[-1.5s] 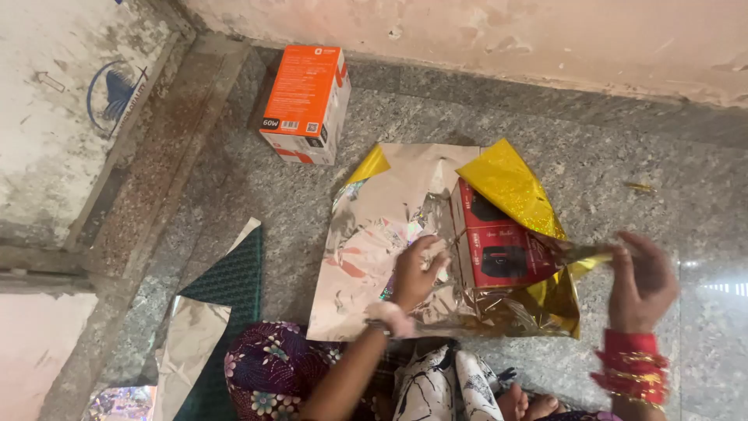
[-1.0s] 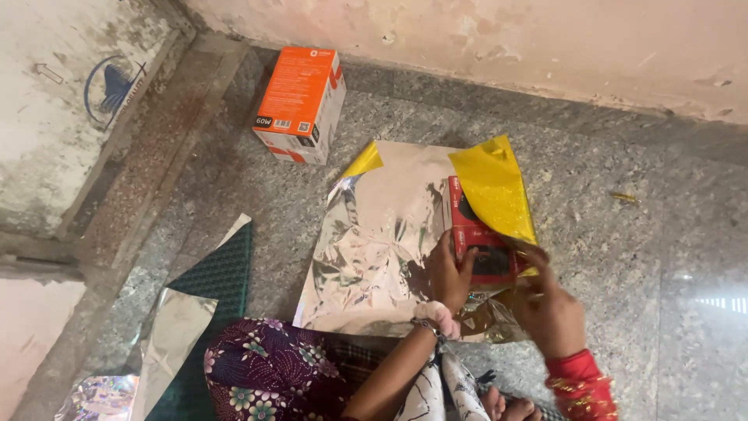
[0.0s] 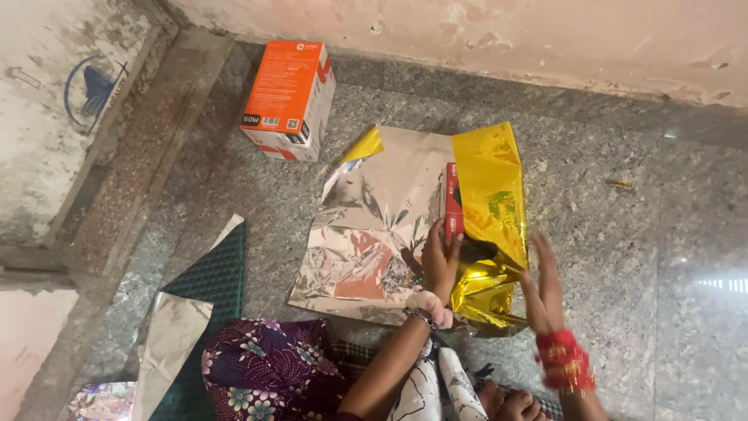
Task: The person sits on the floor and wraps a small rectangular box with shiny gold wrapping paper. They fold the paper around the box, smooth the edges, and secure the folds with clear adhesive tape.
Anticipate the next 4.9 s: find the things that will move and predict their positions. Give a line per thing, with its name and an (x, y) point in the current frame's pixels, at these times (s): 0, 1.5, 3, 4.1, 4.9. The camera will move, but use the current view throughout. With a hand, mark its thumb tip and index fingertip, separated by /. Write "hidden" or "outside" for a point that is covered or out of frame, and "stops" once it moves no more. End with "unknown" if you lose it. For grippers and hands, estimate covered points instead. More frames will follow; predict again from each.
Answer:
red rectangular box: (465, 222) (493, 213) (515, 208) (509, 216) (502, 218)
gold and silver wrapping paper sheet: (418, 226) (432, 223) (449, 219) (448, 218) (439, 218)
left hand: (460, 236)/(443, 220) (519, 245)/(459, 199) (560, 244)/(494, 196) (565, 278)/(561, 260) (520, 303)/(496, 262)
right hand: (523, 273)/(536, 238) (628, 250)/(627, 243) (576, 269)/(605, 227) (568, 205)/(576, 198) (604, 184)/(606, 178)

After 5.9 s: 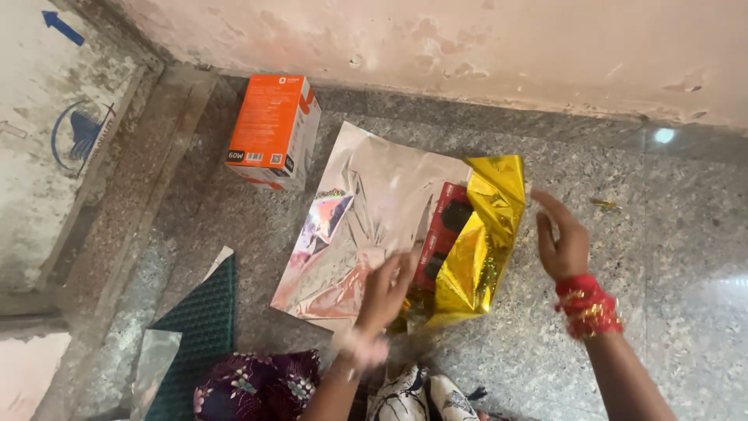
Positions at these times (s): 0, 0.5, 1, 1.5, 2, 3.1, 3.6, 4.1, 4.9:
gold and silver wrapping paper sheet: (407, 234) (408, 237) (400, 243) (401, 251) (401, 254) (400, 253) (399, 258) stops
left hand: (412, 266)/(412, 254) (444, 237)/(437, 216) (435, 232)/(431, 217) (437, 319)/(411, 286) (454, 359)/(426, 298) (460, 365)/(456, 368) (443, 345)/(402, 302) (445, 333)/(438, 334) (436, 254)/(430, 241)
right hand: (539, 216)/(536, 194) (479, 241)/(502, 211) (452, 238)/(474, 207) (452, 237)/(474, 207) (453, 236)/(475, 205) (455, 235)/(477, 205) (456, 236)/(478, 205) (455, 236)/(478, 205) (449, 239)/(475, 205)

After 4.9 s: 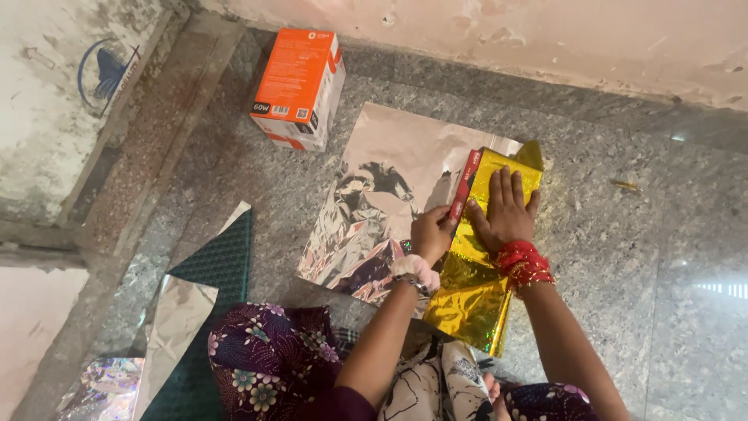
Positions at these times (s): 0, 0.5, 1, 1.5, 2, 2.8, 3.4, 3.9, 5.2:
gold and silver wrapping paper sheet: (423, 219) (424, 219) (424, 220) (422, 220) (420, 212) (420, 204) (430, 195) (432, 201) (433, 206)
left hand: (454, 219)/(449, 206) (458, 224)/(455, 213) (480, 240)/(461, 228) (466, 237)/(456, 220) (464, 236)/(454, 219) (459, 240)/(442, 214) (399, 263)/(401, 261) (414, 233)/(419, 225) (343, 235)/(329, 231)
right hand: (471, 203)/(498, 171) (460, 203)/(488, 171) (469, 201)/(488, 174) (473, 198)/(487, 174) (502, 198)/(526, 173) (472, 220)/(492, 191) (478, 216)/(497, 187) stops

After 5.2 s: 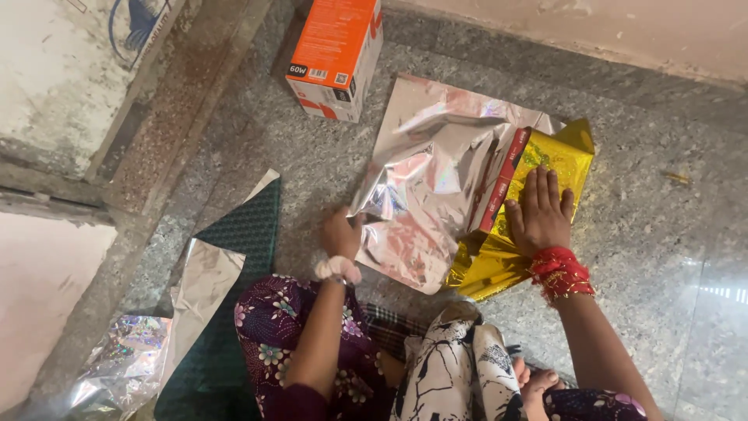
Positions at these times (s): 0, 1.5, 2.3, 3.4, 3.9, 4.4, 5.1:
gold and silver wrapping paper sheet: (465, 189) (487, 198) (469, 196) (459, 194) (456, 190) stops
small clear tape roll: hidden hidden hidden (428, 257) (448, 257) hidden hidden
left hand: (367, 214)/(353, 208) (435, 218)/(436, 215) (342, 219)/(352, 200) (418, 241)/(434, 245) (454, 243)/(462, 244) (472, 226)/(473, 225) (489, 228)/(483, 224)

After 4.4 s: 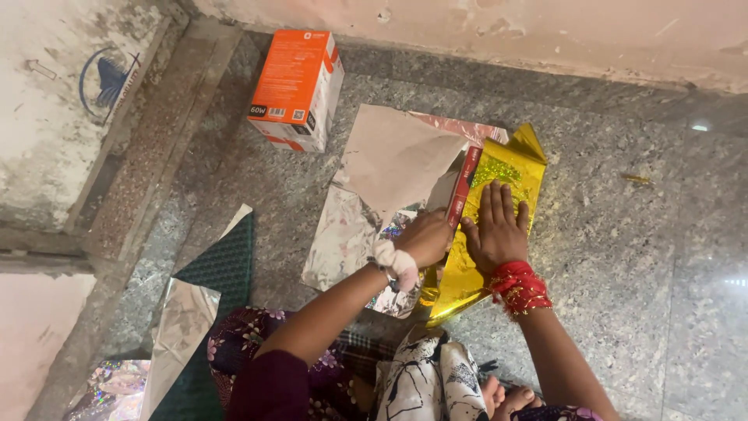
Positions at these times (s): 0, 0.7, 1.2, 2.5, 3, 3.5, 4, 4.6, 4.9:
left hand: (442, 245)/(443, 244) (456, 246)/(451, 242) (461, 244)/(461, 248) (467, 238)/(465, 235) (467, 237)/(466, 239) (473, 232)/(476, 224) (471, 228)/(473, 213) (452, 288)/(446, 255) (447, 279)/(446, 263)

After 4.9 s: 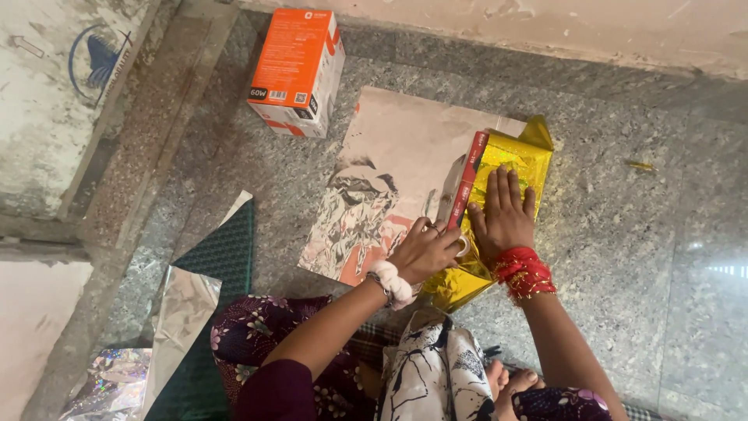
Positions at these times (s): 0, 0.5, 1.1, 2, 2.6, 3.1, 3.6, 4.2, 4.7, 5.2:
small clear tape roll: (462, 246) (448, 231) (447, 220) (449, 219) hidden hidden hidden hidden hidden hidden
left hand: (453, 266)/(453, 250) (439, 243)/(443, 231) (458, 222)/(443, 231) (454, 231)/(446, 227) (450, 233)/(444, 225) (448, 230)/(440, 224) (449, 231)/(437, 228) (412, 216)/(400, 218) (508, 268)/(490, 262) (479, 235)/(460, 229)

